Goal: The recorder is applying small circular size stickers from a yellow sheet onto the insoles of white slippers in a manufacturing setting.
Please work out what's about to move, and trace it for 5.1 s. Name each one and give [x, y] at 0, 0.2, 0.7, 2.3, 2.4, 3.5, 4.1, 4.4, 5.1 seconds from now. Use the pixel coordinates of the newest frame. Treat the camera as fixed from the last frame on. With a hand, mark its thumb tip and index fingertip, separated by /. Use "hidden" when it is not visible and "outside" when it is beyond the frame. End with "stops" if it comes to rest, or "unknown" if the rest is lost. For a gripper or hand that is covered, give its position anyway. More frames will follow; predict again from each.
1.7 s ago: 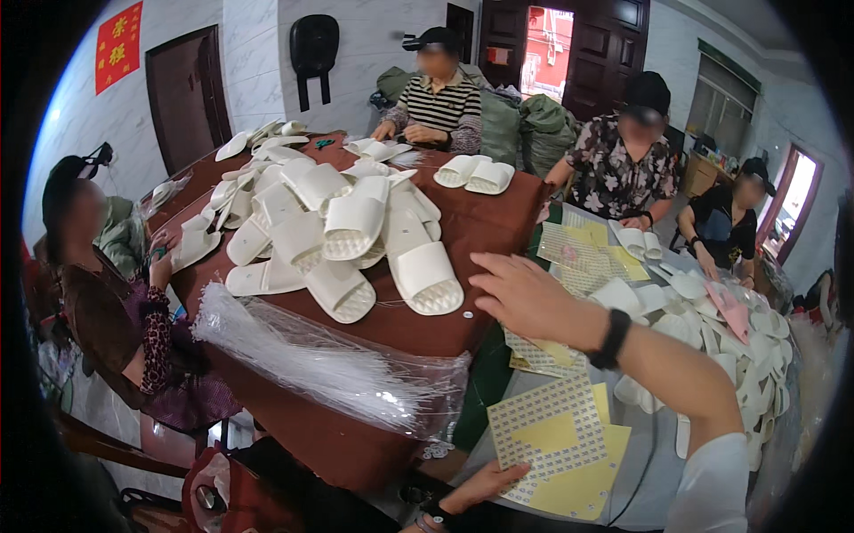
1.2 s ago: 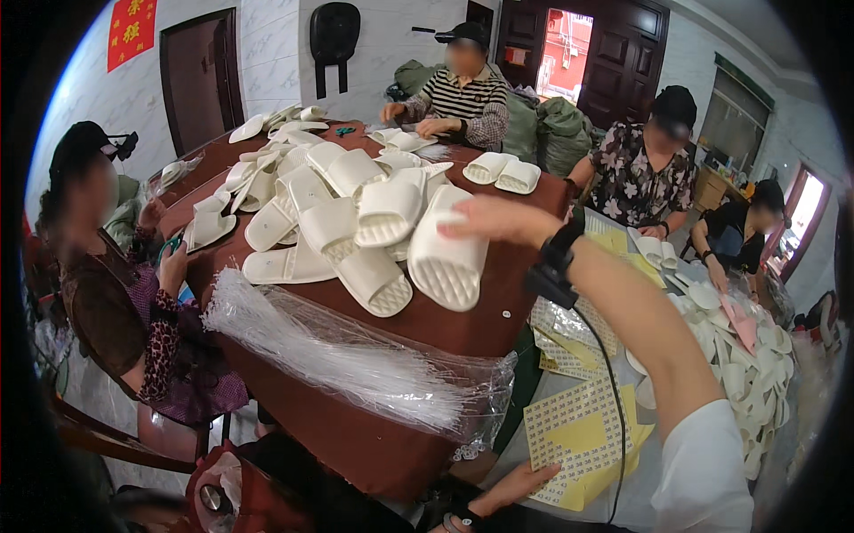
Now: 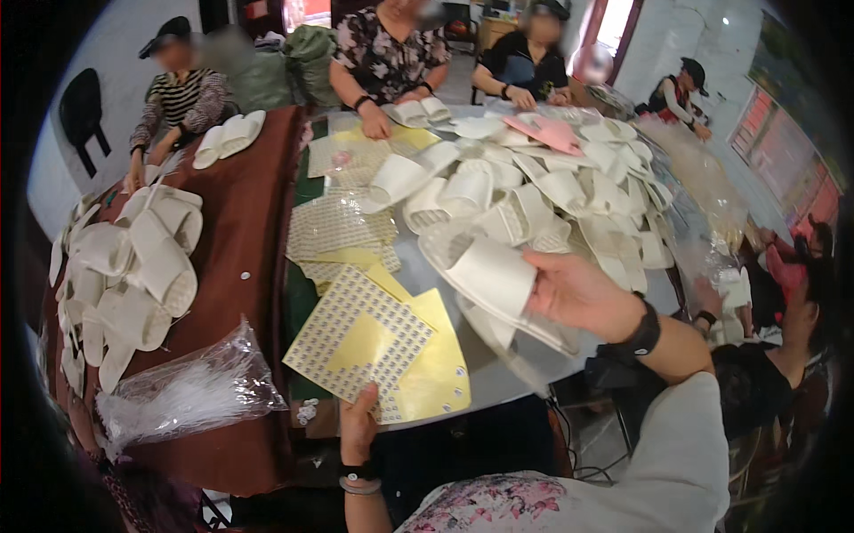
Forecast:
yellow size sticker sheets: [376, 346] [371, 347] [369, 346] [497, 362] [497, 362] [477, 358] [485, 358] [483, 360] [455, 360]
white slipper: [494, 282] [488, 305] [545, 317] [537, 311] stops
white slipper: [504, 344] [490, 368] [449, 311] stops
left hand: [371, 387]/[369, 369] [368, 387]/[365, 369] [364, 388]/[357, 369] [480, 392]/[480, 390] [480, 391]/[480, 389] [461, 395]/[460, 391] [471, 391]/[470, 389] [470, 392]/[469, 390] [445, 400]/[440, 392]
right hand: [527, 246]/[504, 253] [524, 285]/[504, 286] [577, 322]/[560, 324] [548, 362]/[553, 348] [548, 363]/[553, 348] [549, 371]/[552, 365] [551, 366]/[554, 359] [551, 372]/[553, 365] [571, 378]/[574, 372]

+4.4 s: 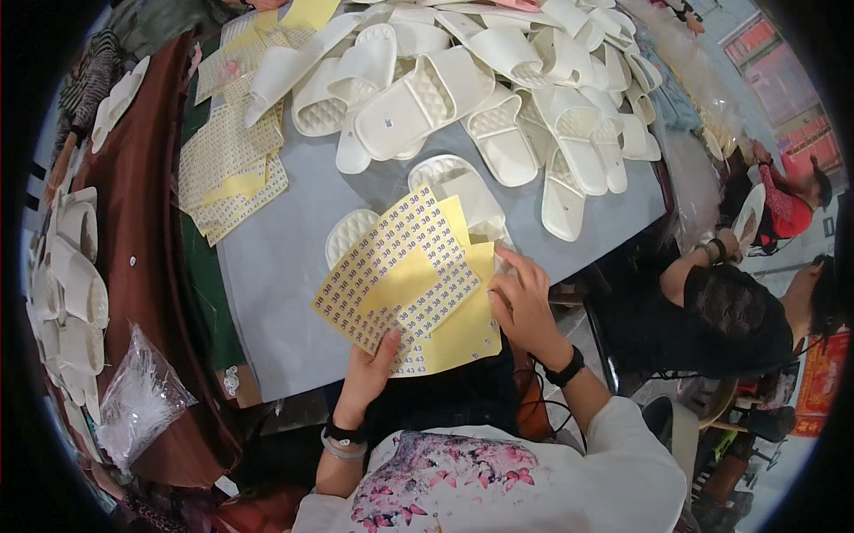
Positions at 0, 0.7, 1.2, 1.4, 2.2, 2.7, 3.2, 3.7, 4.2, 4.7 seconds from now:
yellow size sticker sheets: [407, 285] [373, 289] [322, 299] [324, 298] [257, 288] stops
white slipper: [467, 211] [467, 211] [467, 211] [467, 211] [467, 211] [467, 211] [467, 211] [467, 211] [451, 223] [454, 225]
white slipper: [350, 233] [350, 233] [350, 233] [350, 233] [350, 233] [350, 233] [350, 233] [395, 287] [395, 274] [395, 277]
left hand: [393, 331]/[395, 324] [364, 344]/[361, 331] [325, 356]/[316, 340] [327, 353]/[321, 340] [264, 339]/[255, 325] [263, 332]/[257, 319] [268, 332]/[264, 317] [280, 344]/[268, 318] stops
right hand: [497, 296]/[499, 287] [518, 317]/[521, 310] [429, 335]/[430, 326] [427, 334]/[427, 326] [516, 271]/[512, 266] [504, 262]/[503, 257] [496, 270]/[503, 256] [431, 301]/[420, 278] [409, 293]/[420, 262] [406, 293]/[419, 260]

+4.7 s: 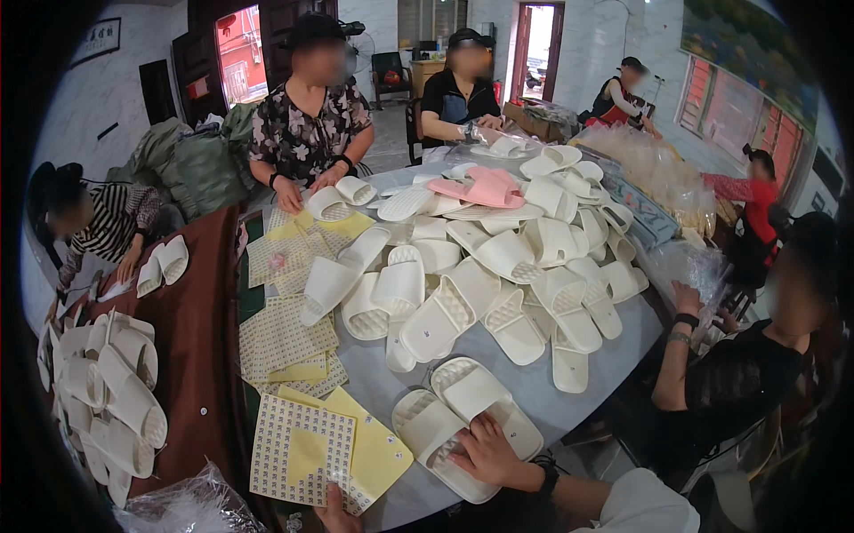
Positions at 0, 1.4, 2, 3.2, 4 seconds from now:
white slipper: [486, 402] [485, 405] [529, 378] [574, 270] [579, 244]
white slipper: [443, 445] [441, 445] [480, 411] [552, 249] [559, 247]
left hand: [342, 499]/[332, 479] [338, 499]/[330, 478] [336, 493]/[331, 480] [325, 489]/[321, 478] [336, 494]/[330, 478]
right hand: [452, 456]/[460, 431] [451, 456]/[459, 430] [493, 439]/[510, 428] [548, 257]/[557, 240] [555, 272]/[573, 247]

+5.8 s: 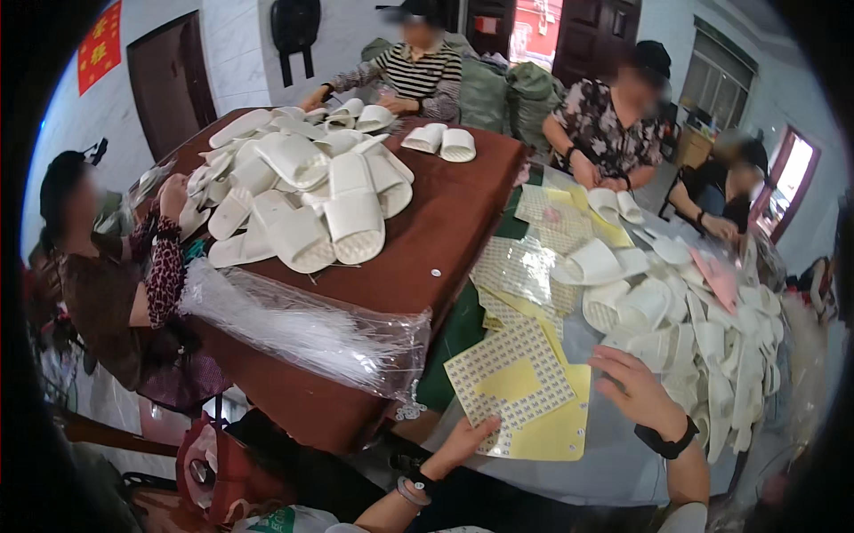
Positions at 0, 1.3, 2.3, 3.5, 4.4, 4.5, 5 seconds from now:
yellow size sticker sheets: [518, 392] [532, 392] [501, 383] [493, 380] [515, 410] [517, 406] [522, 414]
white slipper: [354, 207] [321, 248] [629, 450] [590, 433] [587, 378] stops
white slipper: [387, 180] [387, 180] [682, 417] [613, 418] stops
left hand: [495, 417]/[500, 411] [517, 423]/[525, 420] [475, 415]/[476, 399] [472, 410]/[475, 398] [489, 431]/[488, 416] [491, 432]/[488, 419] [494, 436]/[493, 426]
right hand: [600, 386]/[596, 364] [316, 224]/[337, 217] [676, 424]/[667, 424] [566, 481]/[586, 457] [616, 455]/[620, 444] [609, 461]/[613, 454] [603, 459]/[607, 457]

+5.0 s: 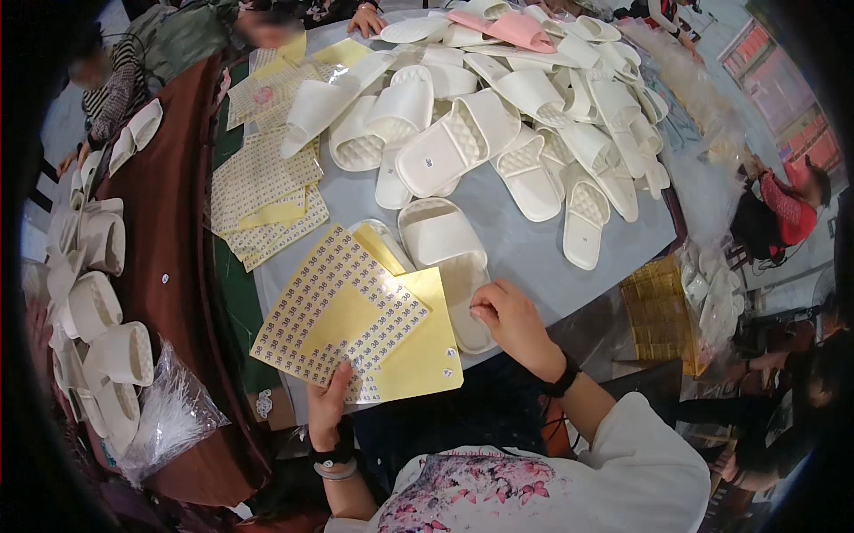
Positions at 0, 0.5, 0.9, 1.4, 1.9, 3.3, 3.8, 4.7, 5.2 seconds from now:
yellow size sticker sheets: [355, 320] [357, 319] [357, 318] [359, 318] [346, 318] [350, 315] [350, 318] [370, 298] [354, 306]
left hand: [344, 367]/[341, 353] [348, 366]/[345, 353] [349, 365]/[347, 352] [350, 366]/[348, 353] [345, 369]/[343, 358] [345, 366]/[346, 354] [346, 366]/[348, 353] [367, 349]/[359, 334] [356, 367]/[343, 353]
right hand: [479, 309]/[482, 303] [478, 306]/[482, 302] [483, 312]/[487, 307] [448, 332]/[451, 323] [438, 324]/[440, 315] [442, 321]/[444, 312] [448, 317]/[452, 313] [277, 397]/[272, 392] [282, 417]/[275, 411]

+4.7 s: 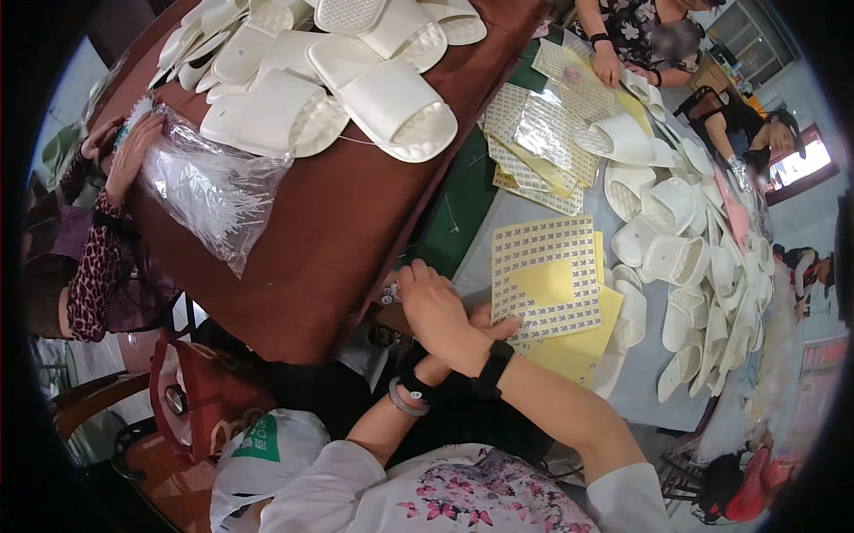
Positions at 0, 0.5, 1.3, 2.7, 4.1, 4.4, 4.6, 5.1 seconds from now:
yellow size sticker sheets: [554, 296] [554, 293] [537, 298] [565, 306] [541, 300] [541, 310] [538, 309] [534, 304]
left hand: [516, 327]/[509, 309] [508, 334]/[501, 314] [507, 328]/[505, 319] [526, 327]/[524, 319] [509, 327]/[509, 322] [510, 330]/[512, 325] [508, 328]/[512, 324] [501, 331]/[502, 321]
right hand: [408, 293]/[410, 285] [438, 322]/[442, 313] [553, 335]/[557, 325] [414, 293]/[414, 288] [542, 330]/[547, 321] [539, 334]/[546, 328] [539, 334]/[547, 328] [599, 347]/[605, 345]

